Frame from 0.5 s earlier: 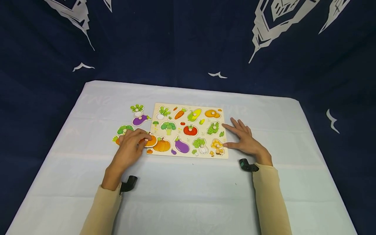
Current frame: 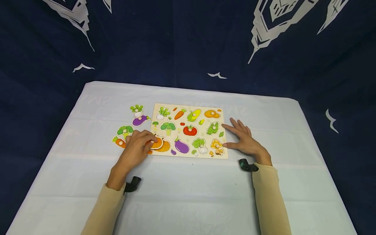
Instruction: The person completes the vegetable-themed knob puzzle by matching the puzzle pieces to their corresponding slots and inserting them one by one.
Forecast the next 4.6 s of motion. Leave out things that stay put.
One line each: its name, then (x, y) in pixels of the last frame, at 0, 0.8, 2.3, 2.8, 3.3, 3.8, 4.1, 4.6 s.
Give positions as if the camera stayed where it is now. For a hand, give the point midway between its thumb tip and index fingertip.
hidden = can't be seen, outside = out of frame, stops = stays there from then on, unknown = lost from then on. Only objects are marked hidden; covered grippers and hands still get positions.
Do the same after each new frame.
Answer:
left hand: (160, 143) (165, 145) (167, 146) (167, 146) (158, 139) (148, 129) (146, 123) (144, 120)

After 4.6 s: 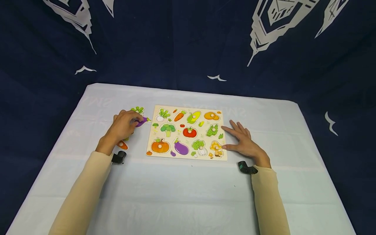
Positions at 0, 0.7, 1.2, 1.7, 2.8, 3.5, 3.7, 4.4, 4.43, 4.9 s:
purple eggplant puzzle piece: (140, 121) (141, 121) (141, 121) (142, 122) (145, 120) (158, 126) (160, 127) (165, 129) (166, 129) (170, 133)
left hand: (144, 122) (145, 122) (145, 122) (146, 121) (150, 118) (162, 124) (164, 125) (169, 129) (170, 129) (174, 132)

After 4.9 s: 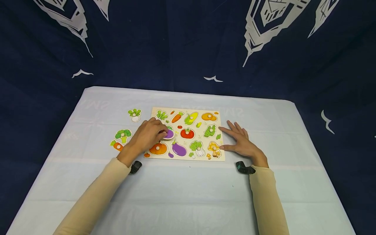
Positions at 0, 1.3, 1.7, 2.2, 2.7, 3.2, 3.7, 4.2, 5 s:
purple eggplant puzzle piece: (167, 134) (179, 149) stops
left hand: (171, 133) (184, 148) stops

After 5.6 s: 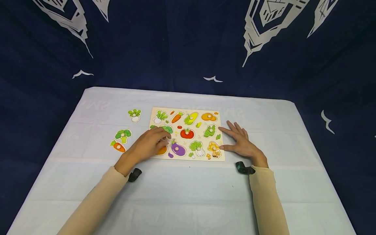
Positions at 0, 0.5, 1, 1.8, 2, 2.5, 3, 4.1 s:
green broccoli puzzle piece: (123, 136) (123, 136) (123, 136) (123, 135) (123, 135) (123, 135) (125, 132) (139, 128)
left hand: (173, 142) (150, 139) (136, 138) (128, 137) (128, 136) (128, 136) (130, 133) (145, 129)

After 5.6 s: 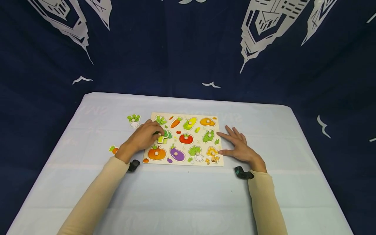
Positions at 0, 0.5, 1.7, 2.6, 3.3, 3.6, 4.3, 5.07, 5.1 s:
left hand: (166, 136) (170, 137) (171, 136) (161, 135) (145, 141) (136, 147) (122, 153) stops

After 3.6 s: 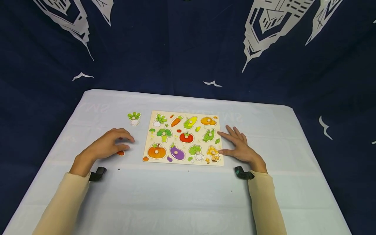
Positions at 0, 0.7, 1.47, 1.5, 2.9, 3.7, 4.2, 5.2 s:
orange carrot puzzle piece: (119, 151) (119, 151) (118, 149) (118, 149) (137, 135) (153, 126) (166, 122) (176, 120)
left hand: (136, 145) (122, 151) (124, 151) (125, 151) (143, 137) (159, 126) (171, 123) (180, 121)

